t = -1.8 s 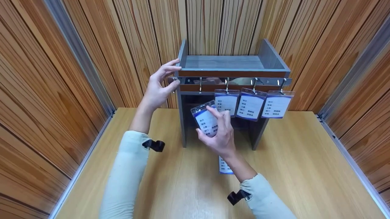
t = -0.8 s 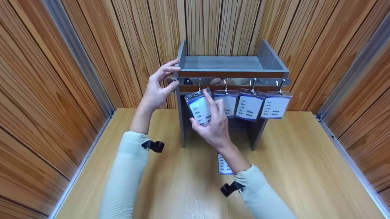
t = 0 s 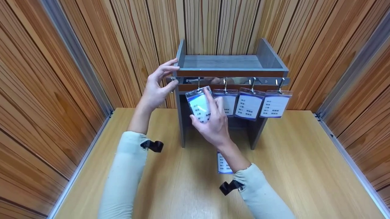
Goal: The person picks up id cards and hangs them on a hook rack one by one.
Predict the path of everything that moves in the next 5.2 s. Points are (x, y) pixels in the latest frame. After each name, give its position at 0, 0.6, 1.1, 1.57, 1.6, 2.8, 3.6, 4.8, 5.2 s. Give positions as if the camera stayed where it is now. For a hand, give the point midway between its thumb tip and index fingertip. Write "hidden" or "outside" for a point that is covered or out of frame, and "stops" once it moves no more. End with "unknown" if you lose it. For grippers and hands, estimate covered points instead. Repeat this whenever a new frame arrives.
right hand: (201, 103) (201, 104) (201, 104) (200, 103) (200, 103) (203, 115) (207, 130) (222, 141) (230, 144)

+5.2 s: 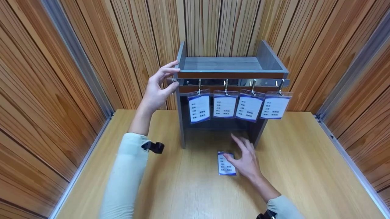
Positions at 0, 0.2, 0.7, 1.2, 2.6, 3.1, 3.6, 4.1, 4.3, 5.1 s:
right hand: (231, 145) (230, 147) (228, 155) (225, 158) (224, 162) stops

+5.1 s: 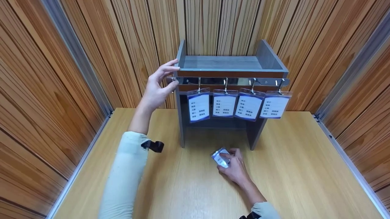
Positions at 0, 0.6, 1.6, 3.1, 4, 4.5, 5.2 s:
blue and white ID card in clear holder: (222, 158) (222, 158) (218, 152) (196, 133) (185, 118) (178, 109) (177, 105)
right hand: (222, 161) (222, 161) (217, 155) (194, 135) (182, 119) (175, 111) (174, 106)

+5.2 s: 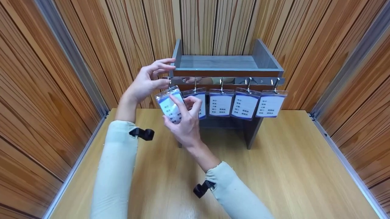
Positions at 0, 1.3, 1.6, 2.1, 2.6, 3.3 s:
right hand: (170, 106) (170, 105) (169, 104) (169, 102) (171, 106) (178, 114)

